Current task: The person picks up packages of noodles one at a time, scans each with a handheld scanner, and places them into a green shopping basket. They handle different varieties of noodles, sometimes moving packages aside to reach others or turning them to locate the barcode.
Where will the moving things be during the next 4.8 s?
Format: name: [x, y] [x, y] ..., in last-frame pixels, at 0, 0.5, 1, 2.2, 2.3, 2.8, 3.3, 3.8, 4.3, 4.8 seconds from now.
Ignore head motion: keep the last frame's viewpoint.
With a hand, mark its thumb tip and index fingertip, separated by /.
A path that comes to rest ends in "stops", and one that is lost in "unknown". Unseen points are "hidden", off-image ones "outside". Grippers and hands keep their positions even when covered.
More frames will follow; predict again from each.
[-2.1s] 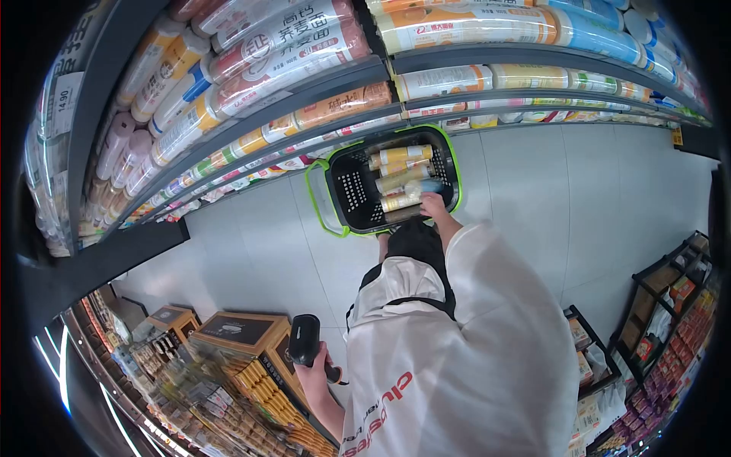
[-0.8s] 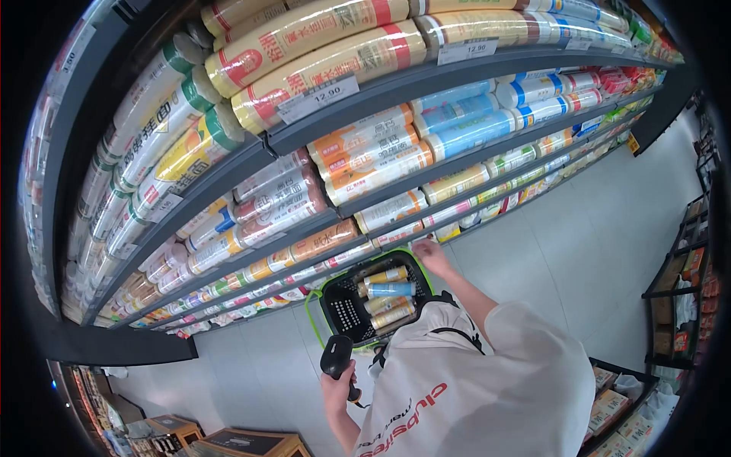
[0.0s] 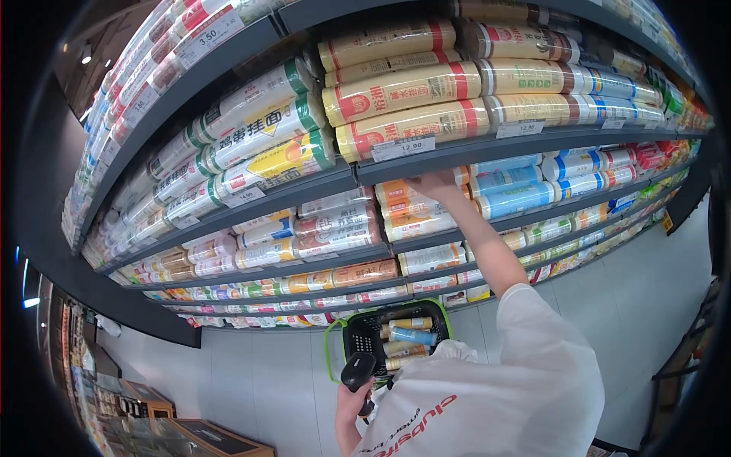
black handheld barcode scanner: [358, 371] [356, 361] [354, 364] [367, 368] [372, 368] [384, 364] [375, 370] [345, 386] [302, 409] [293, 407]
orange and white noodle pack: [411, 186] [418, 185] [428, 204] [413, 207] [408, 211] [414, 307] [399, 316] [408, 324] [430, 355] [411, 349]
left hand: [372, 382]/[370, 381] [370, 372]/[367, 371] [368, 375]/[365, 376] [381, 378]/[378, 380] [384, 381]/[380, 380] [395, 377]/[393, 374] [384, 382]/[381, 383] [357, 394]/[356, 398] [314, 415]/[313, 419] [304, 412]/[303, 416]
right hand: [405, 177]/[410, 166] [419, 187]/[425, 161] [421, 220]/[427, 191] [412, 233]/[406, 201] [411, 233]/[417, 202] [405, 290]/[415, 275] [386, 300]/[393, 287] [394, 321]/[402, 306] [424, 352]/[436, 347] [404, 357]/[408, 358]

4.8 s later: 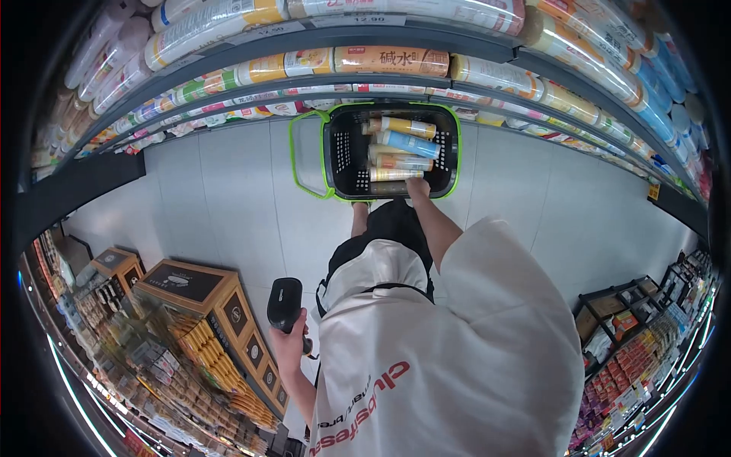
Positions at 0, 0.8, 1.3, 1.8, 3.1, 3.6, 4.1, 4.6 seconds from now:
black handheld barcode scanner: [284, 304] [384, 261] [443, 263] [426, 277] [426, 262] [378, 256] [342, 265] [357, 279]
left hand: [302, 311]/[301, 314] [404, 278]/[397, 278] [457, 281]/[448, 279] [445, 295]/[435, 288] [444, 283]/[432, 270] [398, 277]/[389, 272] [366, 284]/[357, 282] [379, 294]/[371, 291]
right hand: [405, 179]/[408, 179] [585, 130]/[589, 123] [632, 84]/[638, 75] [633, 92]/[643, 81] [656, 112]/[664, 103] [643, 126]/[640, 98] unknown

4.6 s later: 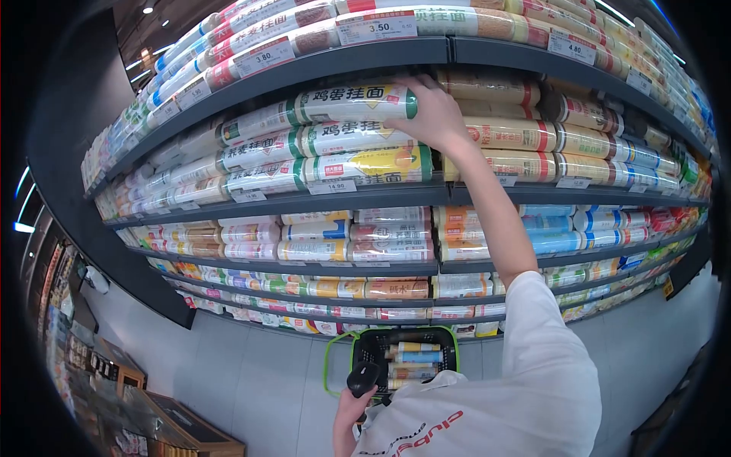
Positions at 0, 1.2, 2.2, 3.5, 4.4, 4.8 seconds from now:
black handheld barcode scanner: [363, 379] [387, 384] [394, 369] [363, 398] [353, 386] [377, 372]
white noodle pack with green ends: [359, 103] [430, 338] [421, 358] [450, 379] [418, 373] [486, 307]
left hand: [375, 389]/[371, 392] [399, 395]/[394, 397] [407, 379]/[402, 383] [374, 406]/[369, 410] [363, 396]/[359, 399] [387, 382]/[384, 385]
right hand: [392, 123]/[399, 81] [430, 298]/[431, 295] [420, 368]/[413, 353] [441, 377]/[443, 381] [422, 361]/[420, 365] [488, 241]/[486, 214]

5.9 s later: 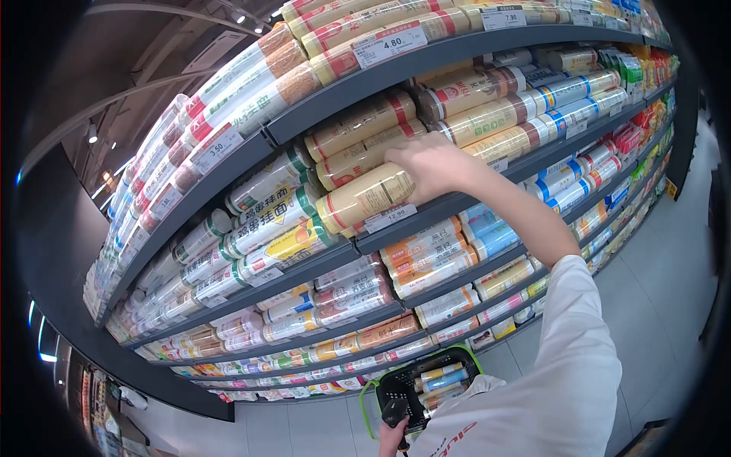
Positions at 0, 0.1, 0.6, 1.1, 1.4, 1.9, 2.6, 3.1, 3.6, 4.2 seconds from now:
black handheld barcode scanner: [395, 412] [396, 415] [393, 409] [397, 407] [385, 406] [401, 413] [409, 416] [403, 419] [381, 437] [371, 441]
tan noodle pack with red bands: [377, 192] [380, 209] [443, 337] [432, 352] [432, 355] [431, 363] [426, 368] [430, 371] [464, 374] [450, 389]
left hand: [408, 419]/[406, 422] [407, 421]/[404, 421] [405, 416]/[403, 419] [412, 413]/[408, 416] [402, 414]/[396, 414] [415, 422]/[411, 424] [420, 424]/[414, 426] [415, 426]/[411, 431] [395, 442]/[392, 448] [384, 446]/[382, 454]
right hand: [414, 196]/[395, 162] [418, 210]/[404, 175] [453, 338]/[422, 342] [440, 337]/[425, 347] [435, 336]/[412, 351] [418, 357]/[417, 356] [416, 367]/[422, 357] [424, 362]/[431, 352] [457, 377]/[469, 361] [454, 388]/[457, 387]

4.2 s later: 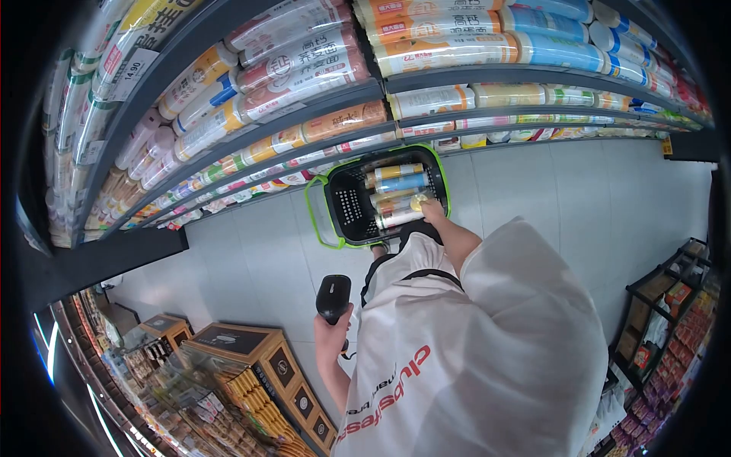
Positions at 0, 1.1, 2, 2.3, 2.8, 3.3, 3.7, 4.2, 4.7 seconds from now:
black handheld barcode scanner: [333, 298] [364, 265] [341, 272] [343, 276] [364, 270] [384, 268] [379, 262] [365, 264] [341, 279]
tan noodle pack with red bands: [413, 203] [392, 199] stops
white and yellow egg noodle pack: outside outside hidden [239, 64] [436, 205] [434, 200] [429, 203] [407, 226] [430, 211]
left hand: [351, 307]/[347, 315] [381, 279]/[374, 281] [359, 288]/[353, 287] [360, 289]/[355, 288] [383, 282]/[375, 284] [401, 285]/[395, 286] [398, 277]/[392, 278] [387, 276]/[381, 279] [361, 288]/[357, 295]

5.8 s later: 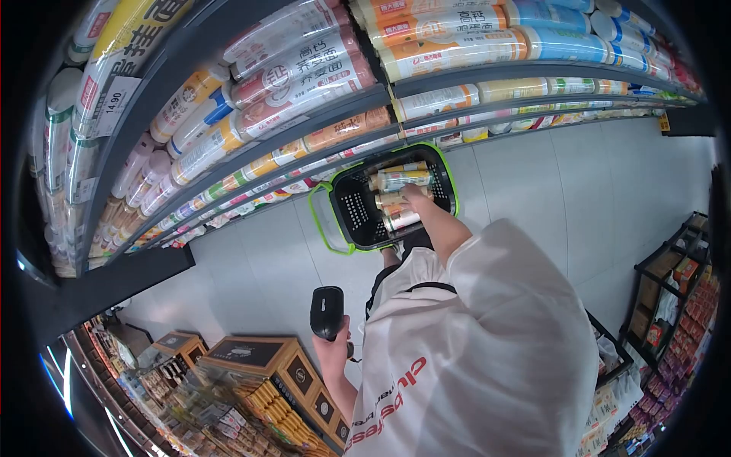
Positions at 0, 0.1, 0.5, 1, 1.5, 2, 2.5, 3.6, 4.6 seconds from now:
black handheld barcode scanner: [327, 312] [328, 310] [340, 300] [337, 292] [268, 310] [257, 296] [236, 298] [295, 288] [311, 322]
white and green buckwheat noodle pack: hidden hidden hidden hidden hidden hidden [132, 328] [399, 267] [428, 207]
left hand: [345, 319]/[344, 322] [346, 317]/[345, 320] [360, 309]/[358, 312] [356, 303]/[351, 301] [285, 320]/[284, 315] [265, 307]/[262, 298] [250, 309]/[250, 307] [313, 304]/[307, 302] [330, 331]/[325, 330]
right hand: [400, 189]/[402, 184] [399, 188]/[400, 185] [437, 204]/[436, 206] [226, 265]/[205, 213] unknown

